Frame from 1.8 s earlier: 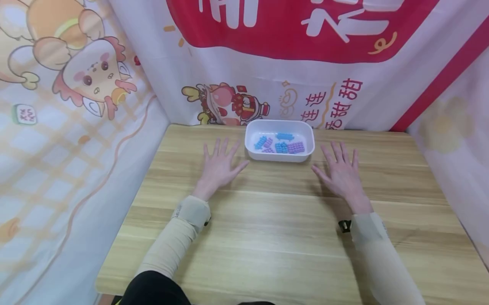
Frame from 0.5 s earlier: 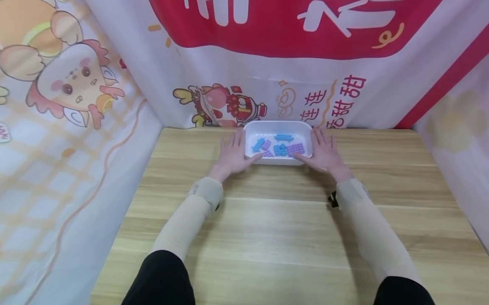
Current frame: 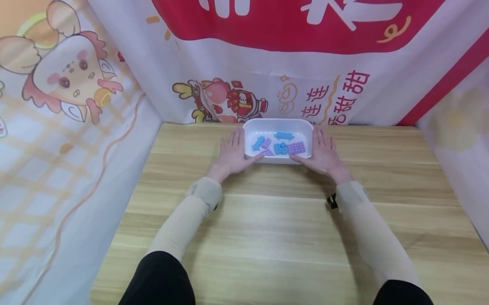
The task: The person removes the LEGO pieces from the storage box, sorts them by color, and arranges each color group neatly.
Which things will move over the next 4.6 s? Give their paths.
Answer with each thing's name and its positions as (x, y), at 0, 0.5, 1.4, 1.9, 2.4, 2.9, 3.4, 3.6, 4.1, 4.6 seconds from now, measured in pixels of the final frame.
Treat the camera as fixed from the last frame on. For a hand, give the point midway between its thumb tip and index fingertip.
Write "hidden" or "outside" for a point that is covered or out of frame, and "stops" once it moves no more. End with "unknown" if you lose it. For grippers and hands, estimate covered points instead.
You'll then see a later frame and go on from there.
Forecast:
white plastic storage box: (279, 141) (273, 155) (247, 193) (243, 199) (236, 210) stops
long blue LEGO piece: (258, 143) (253, 156) (234, 181) (229, 185) (228, 184) (228, 184) (226, 183) (226, 184) (259, 168) (298, 167)
long blue LEGO piece: (284, 136) (279, 150) (255, 186) (252, 192) (249, 201) stops
medium blue LEGO brick: (277, 149) (272, 164) (249, 199) (246, 205) (237, 212) stops
small square blue LEGO brick: (283, 151) (279, 166) (259, 196) (256, 201) hidden hidden hidden hidden (245, 211) (245, 211)
small square blue LEGO brick: (283, 145) (278, 161) (255, 195) (252, 200) (243, 206) stops
small purple LEGO brick: (267, 143) (261, 157) (239, 187) (235, 192) (234, 188) stops
left hand: (249, 140) (243, 154) (222, 182) (216, 186) stops
right hand: (298, 139) (295, 155) (279, 182) unknown

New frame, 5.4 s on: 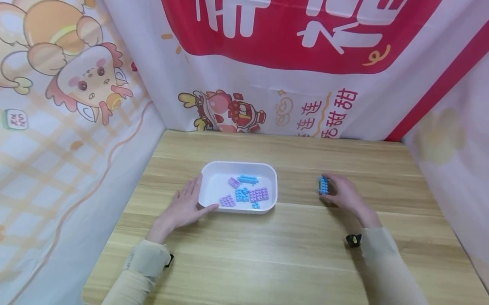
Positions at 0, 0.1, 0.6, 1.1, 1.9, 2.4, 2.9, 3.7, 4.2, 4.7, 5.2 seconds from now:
long blue LEGO piece: (248, 180) (248, 180) (248, 180) (248, 180) (248, 180) (244, 182) (247, 184) (261, 176) (300, 179) (335, 189) (339, 192)
right hand: (317, 185) (318, 185) (319, 186) (298, 175) (248, 181) (241, 186) (240, 187) (255, 177) (291, 177) (325, 187) (328, 192)

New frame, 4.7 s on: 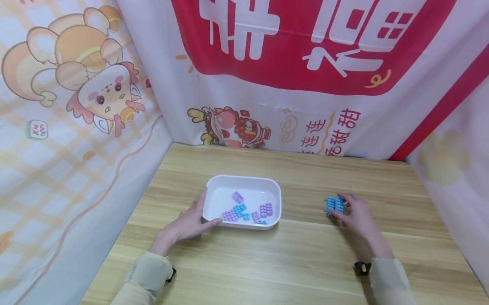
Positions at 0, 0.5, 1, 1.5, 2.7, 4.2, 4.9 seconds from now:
medium blue LEGO brick: (238, 211) (238, 211) (238, 211) (238, 211) (239, 210) (307, 201) (353, 210)
right hand: (329, 202) (333, 208) (329, 198) (285, 192) (232, 212) (300, 200) (344, 207)

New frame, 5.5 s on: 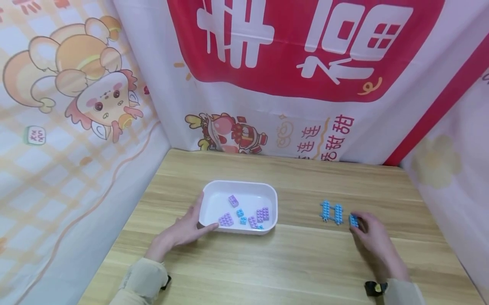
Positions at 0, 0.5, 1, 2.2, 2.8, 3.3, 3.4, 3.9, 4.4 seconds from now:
small square blue LEGO brick: (243, 221) (243, 221) (243, 221) (243, 221) (245, 215) (266, 206) (274, 205) (323, 208) (364, 221)
right hand: (347, 220) (335, 209) (274, 206) (242, 220) (240, 216) (260, 207) (268, 206) (318, 209) (356, 220)

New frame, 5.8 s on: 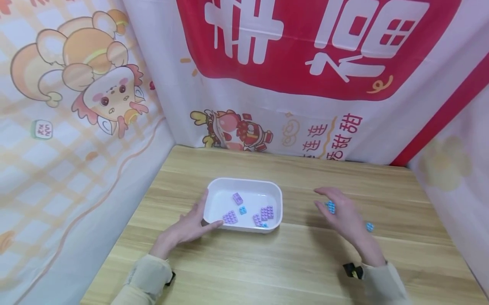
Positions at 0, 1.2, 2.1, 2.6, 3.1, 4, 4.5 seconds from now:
small square blue LEGO brick: (242, 210) (242, 210) (247, 208) (263, 210) (297, 208) (375, 223) (381, 225)
right hand: (310, 196) (243, 208) (240, 209) (258, 213) (291, 209) (368, 223) (375, 224)

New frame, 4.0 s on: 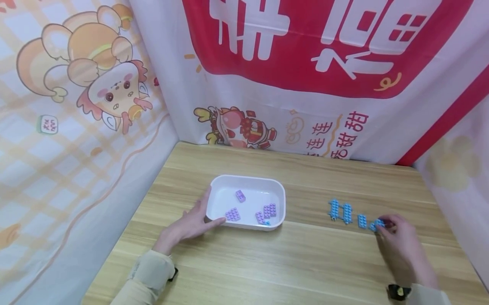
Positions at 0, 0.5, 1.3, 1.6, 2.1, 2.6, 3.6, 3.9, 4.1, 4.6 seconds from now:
right hand: (372, 222) (380, 224) (372, 225) (374, 227) (349, 204) (280, 196) (239, 198) (235, 198) (235, 197) (241, 196)

